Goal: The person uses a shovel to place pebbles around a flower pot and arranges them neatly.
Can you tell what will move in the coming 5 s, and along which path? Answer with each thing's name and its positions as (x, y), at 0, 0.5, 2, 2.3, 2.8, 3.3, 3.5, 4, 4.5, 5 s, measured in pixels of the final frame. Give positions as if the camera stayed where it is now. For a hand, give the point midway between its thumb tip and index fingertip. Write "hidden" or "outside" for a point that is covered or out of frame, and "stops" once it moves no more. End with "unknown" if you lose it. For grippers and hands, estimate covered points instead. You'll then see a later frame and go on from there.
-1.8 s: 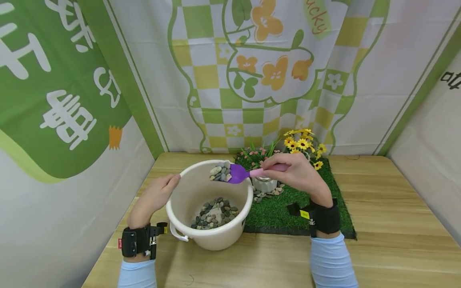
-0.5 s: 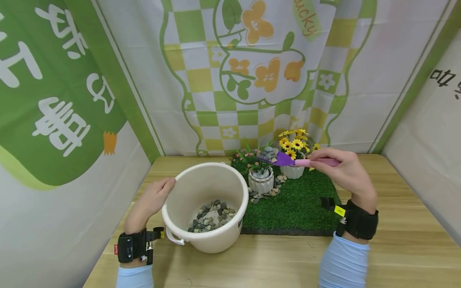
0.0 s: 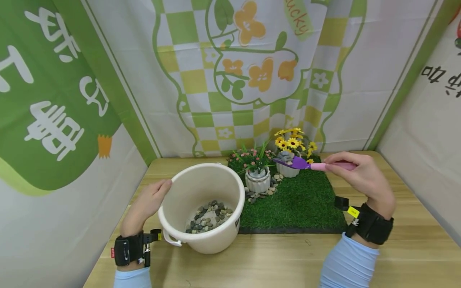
purple shovel with pink handle: (310, 166) (317, 164) (322, 173) (321, 174) (325, 173) (334, 174) (333, 173) (337, 171) (345, 165) (351, 158)
scoop of pebbles: (285, 158) (292, 158) (291, 181) stops
right hand: (317, 166) (324, 164) (323, 172) (321, 172) (324, 171) (332, 170) (332, 170) (335, 169) (346, 166) (354, 161)

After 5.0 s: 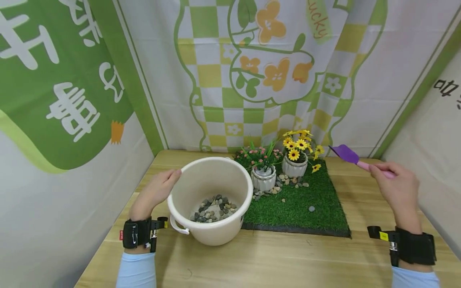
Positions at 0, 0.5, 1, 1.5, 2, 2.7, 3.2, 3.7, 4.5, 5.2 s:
purple shovel with pink handle: (358, 163) (346, 163) (353, 173) (356, 181) (358, 186) (359, 188) (358, 191) (356, 195) stops
right hand: (361, 166) (349, 169) (353, 176) (356, 183) (356, 187) (356, 189) (354, 192) (349, 197) (349, 196) (351, 200)

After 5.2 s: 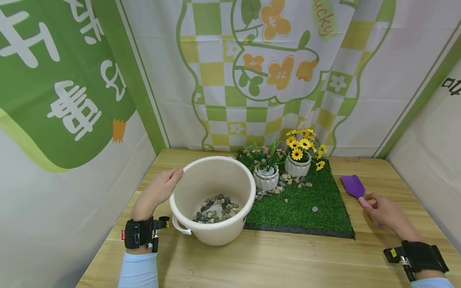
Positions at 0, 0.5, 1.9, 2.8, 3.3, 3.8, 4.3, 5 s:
left hand: (180, 172) (179, 172) (176, 175) (171, 176) (171, 172) (174, 173) stops
right hand: (355, 201) (356, 201) (337, 177) (294, 171) (264, 173) (247, 170) (239, 172) (239, 171)

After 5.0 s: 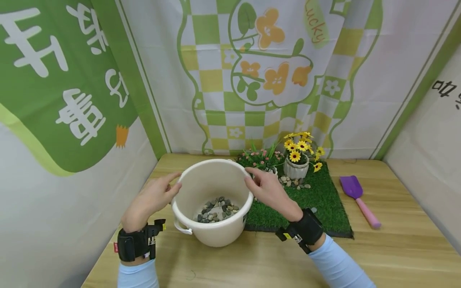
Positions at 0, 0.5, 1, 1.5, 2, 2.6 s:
white plastic bucket: (213, 202) (211, 199) (201, 187) (196, 171) (193, 173) (192, 173)
left hand: (177, 177) (174, 173) (164, 162) (158, 152) stops
right hand: (239, 172) (238, 171) (229, 160) (221, 150) (217, 149) (214, 150)

